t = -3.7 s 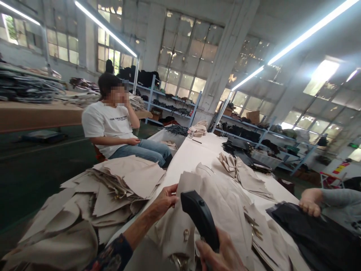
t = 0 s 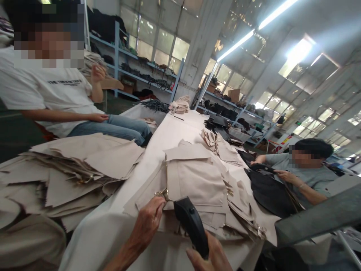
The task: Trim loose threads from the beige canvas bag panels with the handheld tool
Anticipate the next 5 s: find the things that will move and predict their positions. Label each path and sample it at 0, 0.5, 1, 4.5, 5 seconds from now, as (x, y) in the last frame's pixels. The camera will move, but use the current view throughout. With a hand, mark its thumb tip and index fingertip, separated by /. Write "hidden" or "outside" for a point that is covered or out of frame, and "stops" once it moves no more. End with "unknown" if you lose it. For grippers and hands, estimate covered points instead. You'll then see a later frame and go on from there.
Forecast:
black handheld thread trimmer: hidden hidden (189, 177) hidden (233, 196)
beige canvas bag panel: (189, 184) (190, 182) (185, 181) (209, 194) (200, 214)
left hand: (163, 203)/(167, 202) (170, 158)/(172, 160) (173, 154)/(170, 158) (224, 177)/(225, 181) (211, 187)/(217, 184)

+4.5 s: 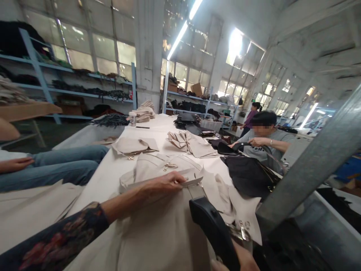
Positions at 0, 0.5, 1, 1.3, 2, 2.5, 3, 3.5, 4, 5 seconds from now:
black handheld thread trimmer: hidden (186, 227) outside outside (185, 243) outside (167, 252) (176, 229) outside (203, 217)
beige canvas bag panel: (166, 226) outside outside outside outside outside outside outside (145, 266) (153, 254)
left hand: (183, 190)/(187, 193) (153, 226)/(169, 211) (132, 254)/(150, 229) outside/(142, 248) (143, 259)/(155, 241) (114, 249)/(119, 242) (112, 253)/(115, 259) (93, 242)/(98, 242) (90, 234)/(93, 227) (136, 215)/(139, 201)

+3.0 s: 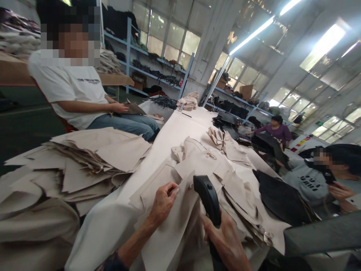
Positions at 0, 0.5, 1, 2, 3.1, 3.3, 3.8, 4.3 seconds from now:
black handheld thread trimmer: (220, 206) (230, 196) (254, 242) (241, 203) (193, 188) (195, 181) outside outside
beige canvas bag panel: (179, 226) (186, 224) (188, 210) (195, 206) (186, 212) (184, 213) (185, 211) (188, 215)
left hand: (180, 189)/(180, 194) (175, 178)/(174, 179) (165, 174)/(164, 171) (187, 178)/(190, 169) (179, 175)/(182, 171) (179, 174)/(182, 172) (157, 255)/(166, 240) (156, 268)/(163, 251)

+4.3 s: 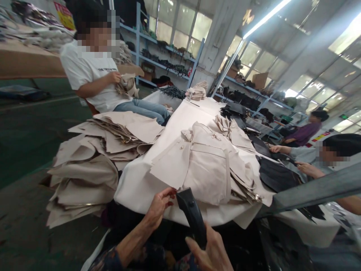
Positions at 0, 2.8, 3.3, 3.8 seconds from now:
black handheld thread trimmer: (193, 215) hidden hidden (208, 157)
beige canvas bag panel: (195, 172) (189, 104) (174, 159) (170, 162)
left hand: (173, 198)/(177, 191) (208, 129)/(214, 132) (189, 184)/(200, 178) (188, 185)/(197, 181)

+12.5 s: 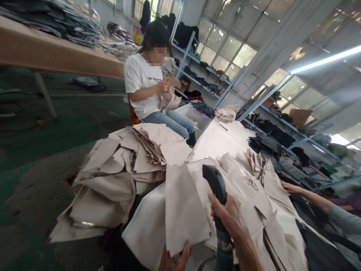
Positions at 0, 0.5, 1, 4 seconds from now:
black handheld thread trimmer: (217, 185) (191, 186) (207, 178) hidden
beige canvas bag panel: hidden hidden (187, 197) (201, 219)
right hand: (210, 194)/(212, 202) (186, 194)/(190, 198) (201, 184)/(204, 192) unknown

